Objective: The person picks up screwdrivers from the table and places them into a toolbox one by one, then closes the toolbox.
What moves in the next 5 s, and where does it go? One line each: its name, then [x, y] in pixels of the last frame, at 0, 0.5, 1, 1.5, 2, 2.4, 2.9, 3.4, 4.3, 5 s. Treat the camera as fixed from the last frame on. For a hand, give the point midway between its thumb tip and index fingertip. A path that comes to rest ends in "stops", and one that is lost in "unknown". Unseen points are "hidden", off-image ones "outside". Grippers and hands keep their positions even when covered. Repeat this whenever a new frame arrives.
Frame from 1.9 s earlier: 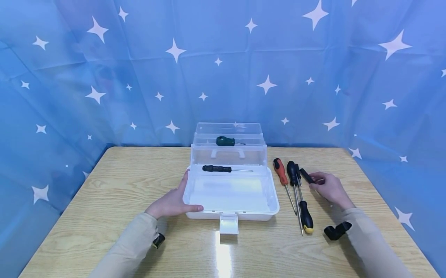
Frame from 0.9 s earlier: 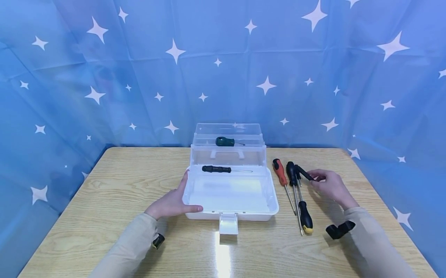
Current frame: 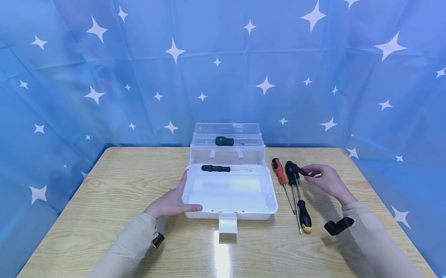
slim black-handled screwdriver: [305, 173] [302, 170] [300, 168] [296, 166] [293, 165] [289, 164] [283, 164] [277, 164] [264, 163] [256, 163]
right hand: [309, 174] [307, 171] [306, 168] [302, 167] [298, 166] [294, 165] [289, 164] [283, 165] [271, 164] [262, 164]

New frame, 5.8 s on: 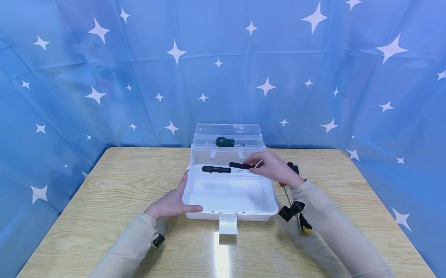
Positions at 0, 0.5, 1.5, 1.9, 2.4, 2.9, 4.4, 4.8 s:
slim black-handled screwdriver: [247, 167] [239, 169] [236, 175] stops
right hand: [252, 168] [243, 170] [247, 169] [257, 168] [271, 165] [281, 166] [299, 187] [302, 192]

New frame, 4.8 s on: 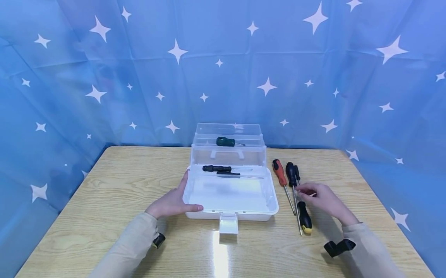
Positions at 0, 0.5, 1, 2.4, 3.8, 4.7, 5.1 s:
long screwdriver with black and yellow handle: [302, 204] [302, 204] [304, 202] [323, 193] [329, 180] [327, 176] [322, 178]
right hand: [303, 192] [304, 200] [309, 204] [333, 197] [341, 184] [337, 180] [334, 183]

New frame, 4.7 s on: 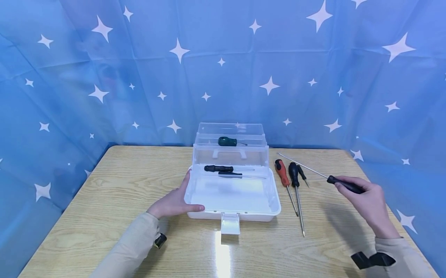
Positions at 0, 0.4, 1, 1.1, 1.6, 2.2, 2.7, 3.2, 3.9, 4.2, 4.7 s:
long screwdriver with black and yellow handle: [331, 179] [325, 182] [314, 182] [311, 182] [299, 181] [286, 185] [276, 190] [268, 192] [264, 194] [262, 193] [252, 195]
right hand: [341, 181] [337, 184] [327, 184] [324, 184] [310, 183] [297, 186] [286, 190] [279, 193] [275, 195] [271, 193] [262, 195]

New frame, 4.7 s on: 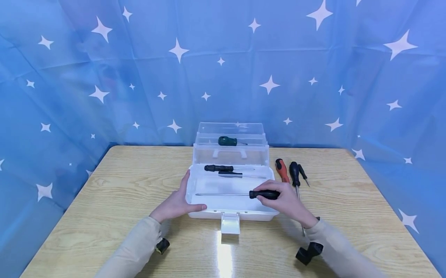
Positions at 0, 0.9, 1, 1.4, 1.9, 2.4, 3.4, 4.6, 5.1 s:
long screwdriver with black and yellow handle: [252, 195] [246, 202] [245, 203] [245, 205] [244, 208] stops
right hand: [262, 195] [255, 204] [254, 204] [255, 207] [256, 206] [258, 203] [275, 198] [295, 190] [302, 180]

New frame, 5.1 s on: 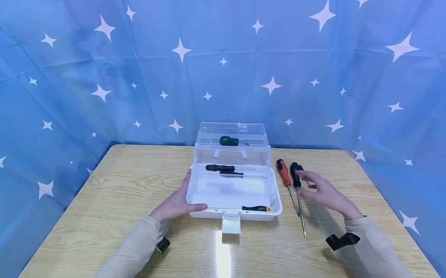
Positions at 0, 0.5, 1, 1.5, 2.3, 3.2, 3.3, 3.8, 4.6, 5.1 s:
small dark-handled screwdriver: [302, 169] [302, 169] [302, 169] [304, 173] [304, 172] [307, 168] [306, 167] [299, 165] [288, 165] [279, 163]
right hand: [303, 181] [309, 175] [310, 172] [308, 172] [309, 173] [314, 169] [313, 168] [306, 165] [296, 165] [287, 163]

